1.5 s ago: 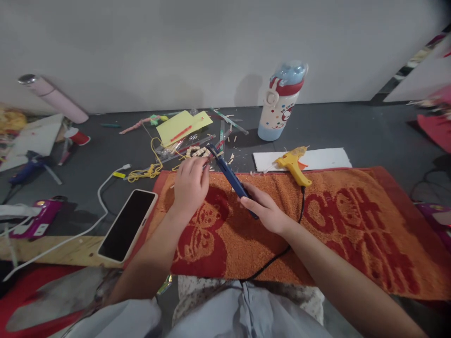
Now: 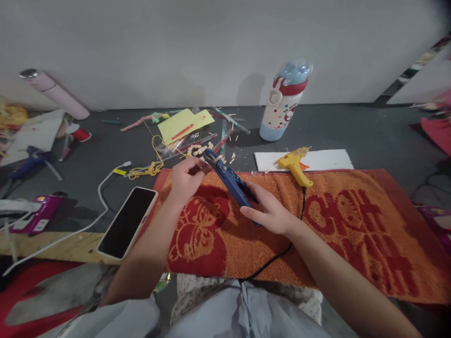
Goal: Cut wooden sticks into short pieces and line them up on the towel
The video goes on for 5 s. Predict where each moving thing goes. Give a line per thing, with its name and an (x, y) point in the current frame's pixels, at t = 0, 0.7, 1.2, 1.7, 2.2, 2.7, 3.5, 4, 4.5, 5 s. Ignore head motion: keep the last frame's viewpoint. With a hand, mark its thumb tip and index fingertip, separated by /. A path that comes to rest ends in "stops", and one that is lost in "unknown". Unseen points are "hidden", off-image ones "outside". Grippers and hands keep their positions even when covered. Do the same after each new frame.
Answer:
blue cutting pliers: (231, 182) (230, 181) (229, 180) (230, 180) (230, 179) (233, 174) (228, 173) (234, 176) (230, 184) (232, 180)
left hand: (212, 167)/(206, 170) (206, 169)/(205, 172) (205, 167)/(205, 172) (205, 168)/(206, 175) (205, 166)/(207, 173) (241, 185)/(239, 178) (244, 191)/(237, 179) (214, 172)/(208, 164) (213, 166)/(211, 165) (210, 164)/(207, 170)
right hand: (239, 209)/(236, 184) (241, 210)/(236, 184) (241, 204)/(235, 184) (242, 205)/(235, 184) (241, 201)/(234, 189) (243, 198)/(231, 183) (239, 203)/(230, 187) (243, 202)/(237, 177) (240, 212)/(233, 185) (238, 209)/(237, 180)

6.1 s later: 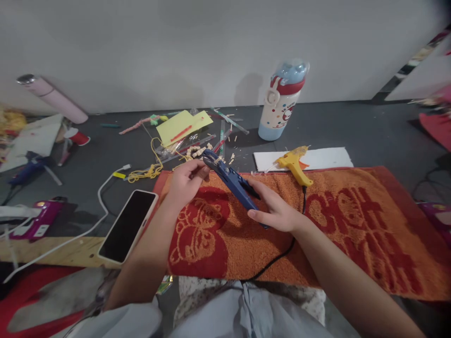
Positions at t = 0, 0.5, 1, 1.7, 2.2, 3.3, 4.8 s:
blue cutting pliers: (233, 183) (234, 187) (235, 184) (237, 186) (234, 183) (234, 181) (228, 174)
left hand: (212, 167)/(210, 172) (210, 174)/(212, 169) (211, 168)/(206, 175) (213, 171)/(206, 178) (214, 167)/(207, 171) (207, 168)/(208, 179) (246, 191)/(239, 183)
right hand: (245, 213)/(237, 182) (247, 218)/(235, 187) (241, 212)/(241, 178) (252, 219)/(241, 181) (247, 211)/(239, 182) (248, 208)/(238, 182) (242, 202)/(230, 184)

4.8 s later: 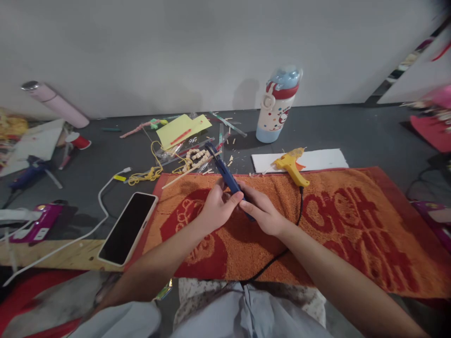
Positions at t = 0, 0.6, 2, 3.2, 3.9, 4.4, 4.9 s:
blue cutting pliers: (227, 176) (227, 174) (236, 189) (231, 184) stops
left hand: (244, 191)/(237, 185) (245, 189)/(237, 183) (215, 170)/(208, 175) (206, 171)/(206, 177) stops
right hand: (240, 202)/(229, 186) (239, 199)/(229, 187) (247, 209)/(232, 189) (241, 202)/(233, 193) stops

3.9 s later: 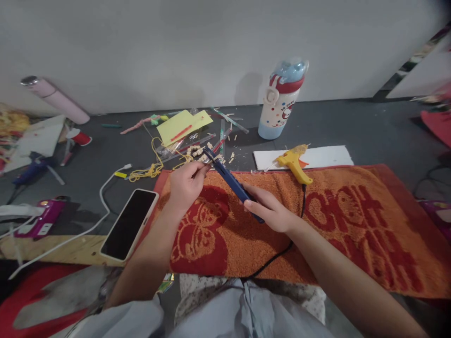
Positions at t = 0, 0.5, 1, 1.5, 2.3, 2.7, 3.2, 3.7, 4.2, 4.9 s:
blue cutting pliers: (232, 181) (230, 181) (229, 180) (230, 183) (233, 180) (236, 178) (234, 181) (230, 181) (242, 169) (276, 148)
long thin wooden stick: (194, 171) (194, 171) (193, 171) (191, 170) (192, 170) (194, 170) (189, 166) (193, 169) (197, 170) (227, 175)
left hand: (206, 167)/(205, 175) (204, 167)/(206, 176) (204, 167)/(205, 174) (205, 168)/(207, 176) (207, 168)/(207, 179) (207, 165)/(208, 172) (202, 161)/(205, 160) (205, 169)/(211, 168) (209, 167)/(211, 167) (241, 181)/(239, 182)
right hand: (243, 201)/(233, 189) (243, 205)/(234, 184) (240, 203)/(232, 190) (243, 207)/(236, 183) (246, 197)/(242, 203) (246, 187)/(244, 198) (242, 197)/(234, 181) (240, 202)/(232, 185) (251, 187)/(241, 179) (282, 159)/(272, 168)

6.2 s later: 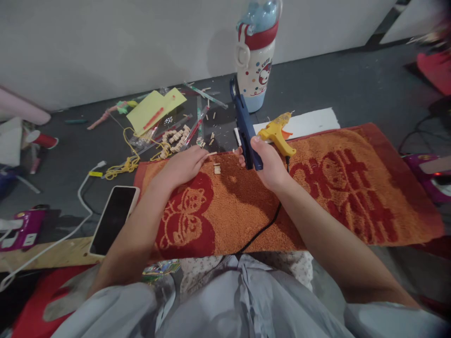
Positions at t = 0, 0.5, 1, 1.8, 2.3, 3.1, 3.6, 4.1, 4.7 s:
blue cutting pliers: (245, 123) (243, 125) (241, 127) (240, 128) (239, 128) (232, 133) (214, 156) (211, 161) (206, 164)
long thin wooden stick: (193, 160) (194, 165) (193, 165) (193, 166) (193, 166) (188, 161) (157, 149) (160, 151) (167, 155)
left hand: (206, 157)/(208, 161) (211, 164)/(210, 164) (211, 165)/(211, 166) (212, 165)/(210, 166) (213, 165)/(210, 166) (205, 158)/(204, 160) (173, 140)/(172, 148) (178, 143)/(175, 151) (184, 147)/(181, 155)
right hand: (253, 133)/(244, 151) (251, 136)/(243, 152) (248, 138)/(242, 152) (246, 140)/(242, 153) (245, 139)/(242, 154) (237, 148)/(234, 156) (223, 178)/(221, 155) (219, 185)/(214, 160) (217, 188)/(211, 163)

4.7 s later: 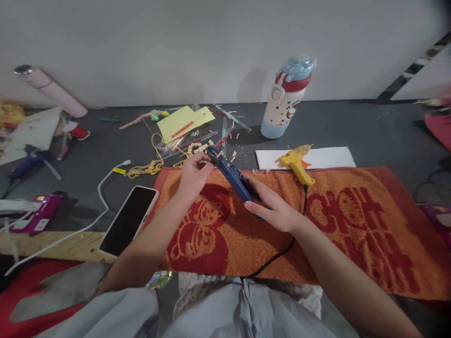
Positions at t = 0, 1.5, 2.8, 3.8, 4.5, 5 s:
blue cutting pliers: (234, 178) (239, 169) (234, 171) (233, 175) (236, 178) (240, 172)
long thin wooden stick: (200, 164) (211, 156) (208, 159) (198, 163) (199, 165) (203, 169)
left hand: (216, 160)/(211, 167) (216, 162)/(211, 168) (246, 182)/(238, 167) (207, 161)/(212, 159) (206, 166)/(214, 169) (227, 172)/(221, 172)
right hand: (244, 204)/(238, 178) (250, 189)/(242, 175) (245, 194)/(236, 176) (245, 195)/(237, 179) (246, 199)/(235, 184) (247, 191)/(239, 177)

